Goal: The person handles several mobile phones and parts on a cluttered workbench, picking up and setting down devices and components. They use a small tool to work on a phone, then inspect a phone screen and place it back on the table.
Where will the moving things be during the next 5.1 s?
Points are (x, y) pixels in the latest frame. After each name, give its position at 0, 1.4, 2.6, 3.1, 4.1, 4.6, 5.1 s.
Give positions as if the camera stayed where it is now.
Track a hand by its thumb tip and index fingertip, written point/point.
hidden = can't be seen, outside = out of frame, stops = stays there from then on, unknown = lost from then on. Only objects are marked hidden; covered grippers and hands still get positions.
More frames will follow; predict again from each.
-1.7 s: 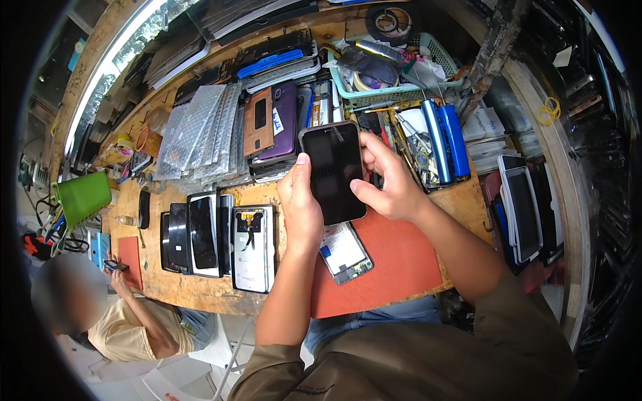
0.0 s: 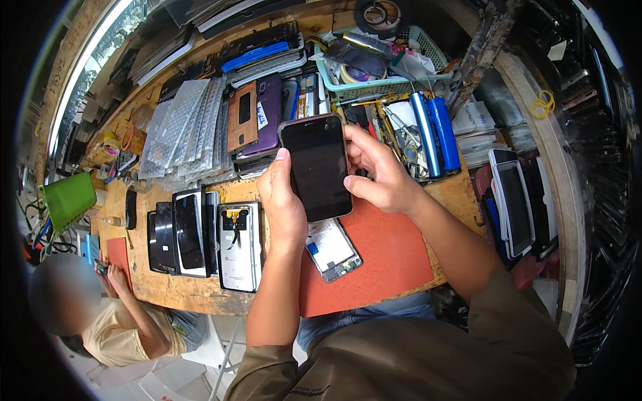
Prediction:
right hand: (347, 183)/(327, 132) (341, 176)/(327, 125) (341, 160)/(327, 127) (343, 162)/(328, 130) (339, 173)/(330, 132) (340, 176)/(329, 133) (337, 166)/(328, 135)

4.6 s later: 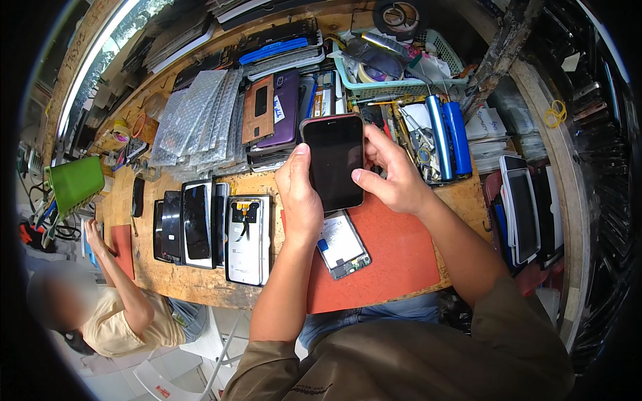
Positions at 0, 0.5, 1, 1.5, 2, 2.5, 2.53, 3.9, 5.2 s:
right hand: (355, 177)/(345, 134) (352, 167)/(344, 135) (351, 172)/(344, 129) (351, 172)/(344, 130) (358, 163)/(343, 136) (359, 169)/(346, 148) (359, 169)/(346, 148) (358, 157)/(344, 137) (357, 156)/(344, 141)

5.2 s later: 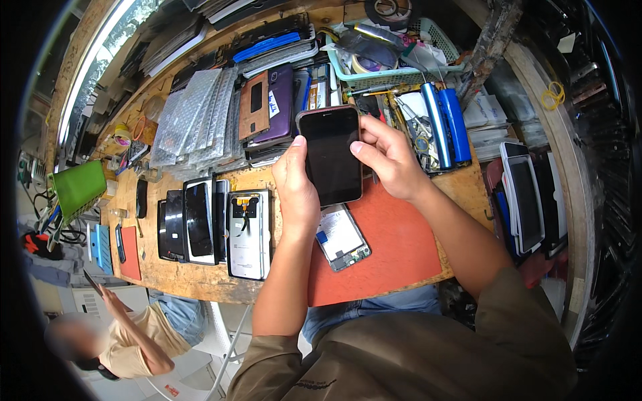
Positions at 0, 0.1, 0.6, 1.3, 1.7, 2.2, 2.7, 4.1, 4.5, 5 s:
black smartphone in a case: (332, 155) (332, 156) (331, 154) (330, 155) (329, 158) (348, 151) (339, 155) (324, 157) stops
left hand: (299, 138)/(321, 135) (299, 137)/(323, 134) (293, 135)/(322, 136) (293, 137)/(322, 132) (285, 134)/(314, 132) (309, 127)/(324, 137) (301, 129)/(316, 140) (280, 134)/(304, 131) stops
right hand: (352, 147)/(339, 132) (354, 148)/(339, 129) (343, 177)/(338, 121) (359, 140)/(338, 119) (356, 140)/(340, 133) (374, 136)/(358, 122) (360, 166)/(355, 124) (344, 146)/(331, 131) (343, 171)/(335, 134) (349, 172)/(334, 134)

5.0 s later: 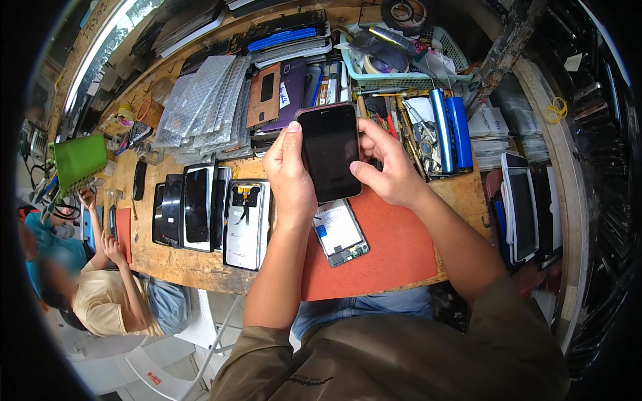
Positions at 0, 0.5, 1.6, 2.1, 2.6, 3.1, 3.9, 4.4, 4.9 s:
right hand: (354, 168)/(341, 129) (352, 161)/(340, 124) (348, 162)/(340, 130) (353, 163)/(340, 127) (353, 156)/(339, 130) (351, 155)/(340, 131) (351, 148)/(340, 132) stops

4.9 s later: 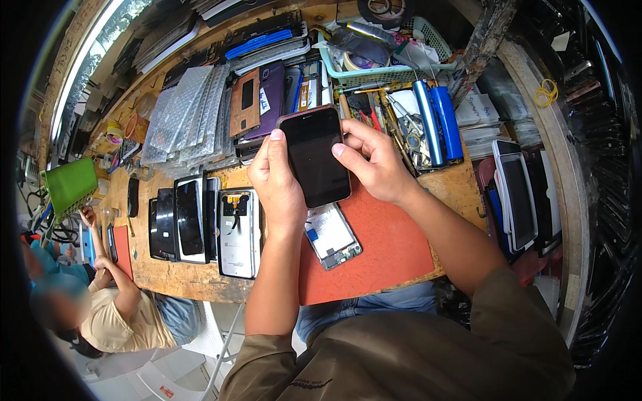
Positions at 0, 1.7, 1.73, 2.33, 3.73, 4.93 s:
right hand: (334, 150)/(325, 135) (326, 180)/(322, 126) (326, 179)/(322, 125) (337, 167)/(323, 128) (333, 164)/(321, 131) (337, 174)/(321, 131)

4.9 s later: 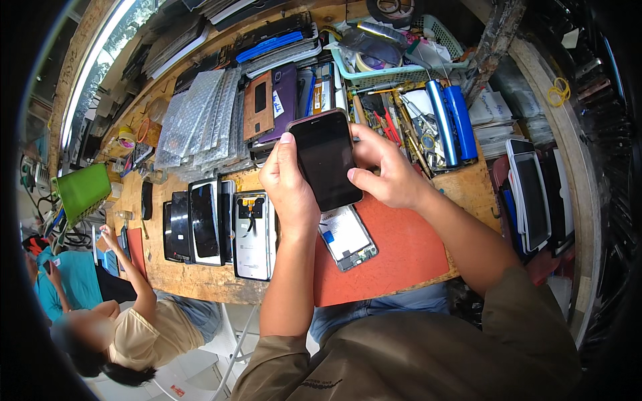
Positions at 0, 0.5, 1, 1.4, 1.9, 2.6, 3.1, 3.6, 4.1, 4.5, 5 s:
right hand: (353, 176)/(335, 133) (347, 184)/(335, 128) (342, 164)/(333, 128) (344, 168)/(334, 128) (347, 175)/(336, 129) (347, 178)/(335, 129) (349, 167)/(336, 132) (352, 163)/(337, 135) (348, 158)/(334, 133) (349, 163)/(336, 136) (349, 173)/(336, 135)

